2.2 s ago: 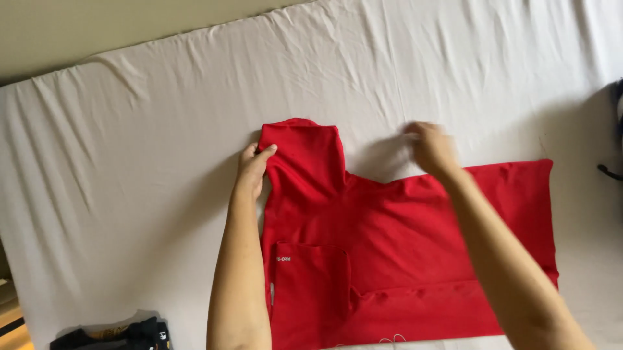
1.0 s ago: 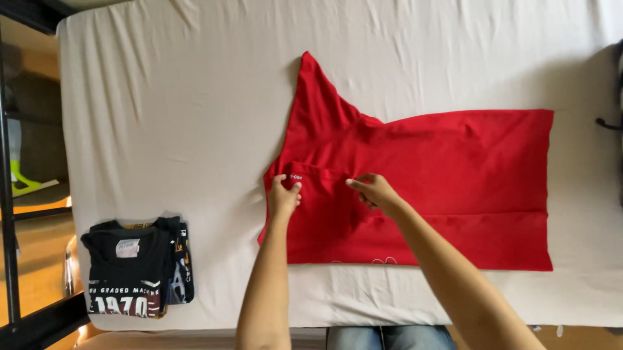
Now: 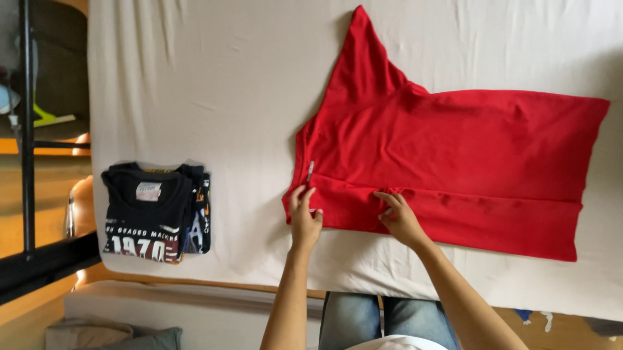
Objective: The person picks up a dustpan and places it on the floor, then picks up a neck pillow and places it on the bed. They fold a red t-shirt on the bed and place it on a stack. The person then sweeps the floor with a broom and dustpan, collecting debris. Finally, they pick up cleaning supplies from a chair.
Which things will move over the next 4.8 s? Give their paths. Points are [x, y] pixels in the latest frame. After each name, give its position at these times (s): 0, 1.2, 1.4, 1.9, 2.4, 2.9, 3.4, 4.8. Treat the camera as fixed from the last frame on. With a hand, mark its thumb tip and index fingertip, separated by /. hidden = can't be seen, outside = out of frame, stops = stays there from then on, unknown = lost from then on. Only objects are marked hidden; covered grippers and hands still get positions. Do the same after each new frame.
red t-shirt: [438, 165] [444, 167] [448, 156] [421, 189] [404, 166] [409, 171] [419, 178] [422, 195]
left hand: [319, 210]/[313, 188] [361, 77]/[350, 82] [348, 85]/[348, 72] [311, 190]/[306, 185] [310, 189]/[301, 181] [318, 181]/[321, 166] [313, 156]/[314, 159] [304, 143]/[298, 139]
right hand: [379, 218]/[372, 195] [561, 113]/[557, 104] [580, 133]/[588, 132] [466, 192]/[461, 178] [343, 204]/[337, 189] [366, 163]/[365, 162] [383, 153]/[381, 159] [555, 190]/[579, 198]

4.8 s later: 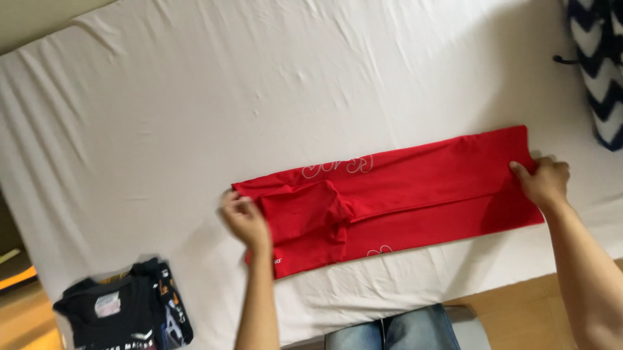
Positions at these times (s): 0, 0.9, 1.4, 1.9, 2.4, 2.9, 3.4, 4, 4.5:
red t-shirt: [389, 202] [352, 209] [344, 217] [302, 235] [263, 227] [239, 231] [219, 257] [147, 311] [110, 275]
left hand: [245, 197]/[237, 195] [389, 209]/[380, 197] [397, 219]/[384, 199] [312, 230]/[327, 218] [226, 231]/[208, 215] [254, 232]/[253, 220] [194, 274]/[214, 246] [81, 347]/[122, 318] [66, 289]/[71, 286]
right hand: [512, 165]/[537, 166] [417, 220]/[418, 207] [421, 208]/[431, 187] [346, 243]/[352, 213] [292, 227]/[303, 200] [250, 254]/[249, 228] [255, 234]/[268, 206] [169, 293]/[171, 259] [126, 287]/[140, 260]

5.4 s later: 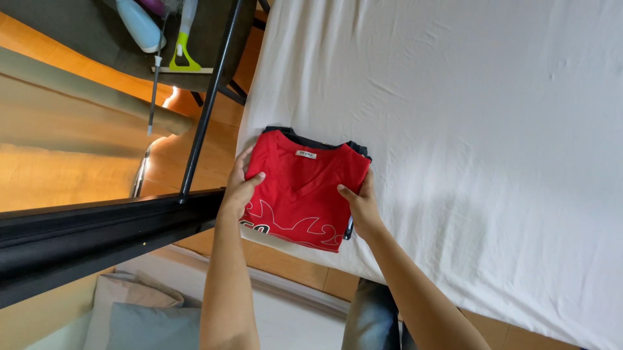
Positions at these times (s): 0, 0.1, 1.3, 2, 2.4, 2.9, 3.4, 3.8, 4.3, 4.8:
red t-shirt: [304, 192] [303, 191] [307, 205] [309, 206] [308, 205] [310, 206] [305, 210] stops
left hand: [265, 174]/[250, 153] [260, 175]/[244, 146] [327, 229]/[306, 197] [332, 228]/[306, 198] [331, 228]/[307, 198] [333, 229]/[306, 198] [325, 229]/[299, 198] [364, 256]/[364, 233] [418, 294]/[417, 268] [477, 338]/[479, 315]
right hand: [340, 185]/[355, 161] [341, 187]/[360, 157] [335, 240]/[327, 212] [338, 247]/[326, 213] [338, 246]/[327, 213] [337, 247]/[329, 213] [355, 255]/[354, 225] [369, 261]/[371, 231] [431, 289]/[437, 263] [503, 344]/[513, 320]

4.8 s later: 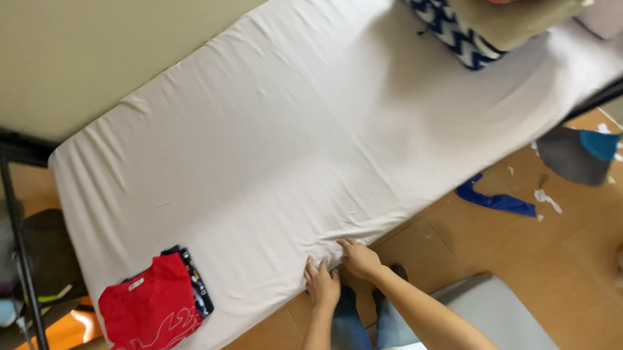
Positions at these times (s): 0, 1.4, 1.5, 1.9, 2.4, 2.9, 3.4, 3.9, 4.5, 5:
blue cloth: [494, 200] [494, 200] [494, 200] [494, 200] [494, 200] [494, 200] [494, 200] [494, 200] [494, 200] [487, 223]
left hand: [336, 272]/[325, 257] [416, 274]/[413, 270] [423, 270]/[418, 266] [463, 268]/[455, 263] [500, 261]/[491, 256] [489, 259]/[480, 253] [484, 259]/[474, 254] [491, 256]/[482, 252] [478, 255]/[469, 252] [469, 237]/[469, 234]
right hand: [344, 260]/[339, 240] [475, 289]/[488, 280] [481, 285]/[493, 275] [517, 278]/[523, 268] [540, 270]/[544, 261] [541, 262]/[545, 251] [537, 263]/[543, 253] [537, 262]/[542, 253] [512, 260]/[516, 253] [484, 241]/[482, 234]

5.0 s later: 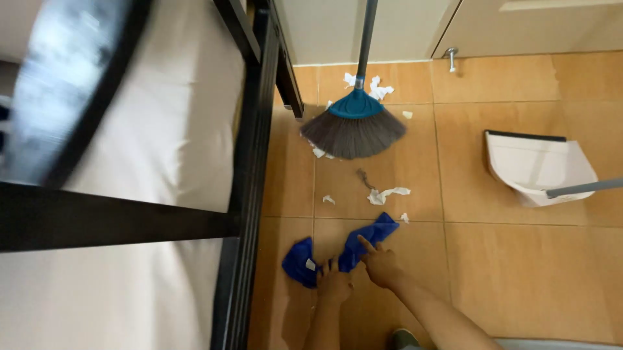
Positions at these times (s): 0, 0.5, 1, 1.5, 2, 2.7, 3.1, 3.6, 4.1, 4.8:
blue cloth: [346, 255] [370, 281] [419, 265] [515, 279] outside outside outside stops
broom with gray and teal handle: [358, 92] [358, 92] [358, 92] [358, 92] [358, 92] [358, 92] [358, 92] [358, 92] [358, 92] outside
left hand: [351, 284]/[349, 274] [361, 283]/[365, 262] [336, 312]/[336, 264] outside/[230, 283] outside outside outside [432, 259]/[434, 258] outside outside
right hand: [370, 268]/[361, 257] [379, 276]/[378, 260] outside unknown

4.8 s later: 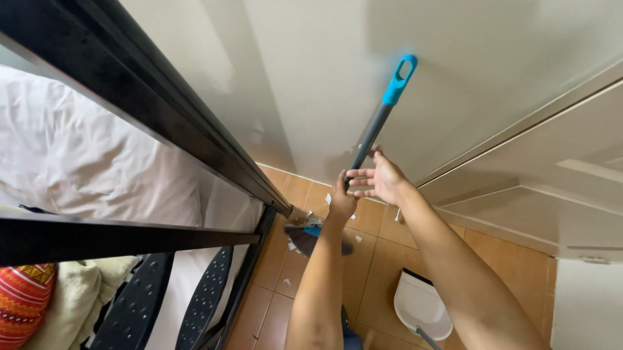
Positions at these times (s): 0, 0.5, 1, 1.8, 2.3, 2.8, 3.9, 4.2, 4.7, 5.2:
broom with gray and teal handle: [354, 170] [356, 235] [361, 268] outside [354, 299] outside [223, 348] [229, 314] [263, 271] [303, 276]
left hand: [358, 193]/[343, 170] [341, 233]/[343, 231] [349, 283]/[355, 282] outside outside outside outside [229, 342]/[219, 349] [254, 305]/[239, 312] [315, 322]/[297, 325]
right hand: [379, 148]/[361, 152] [361, 244]/[363, 253] outside outside outside outside outside outside [269, 332]/[269, 332] outside

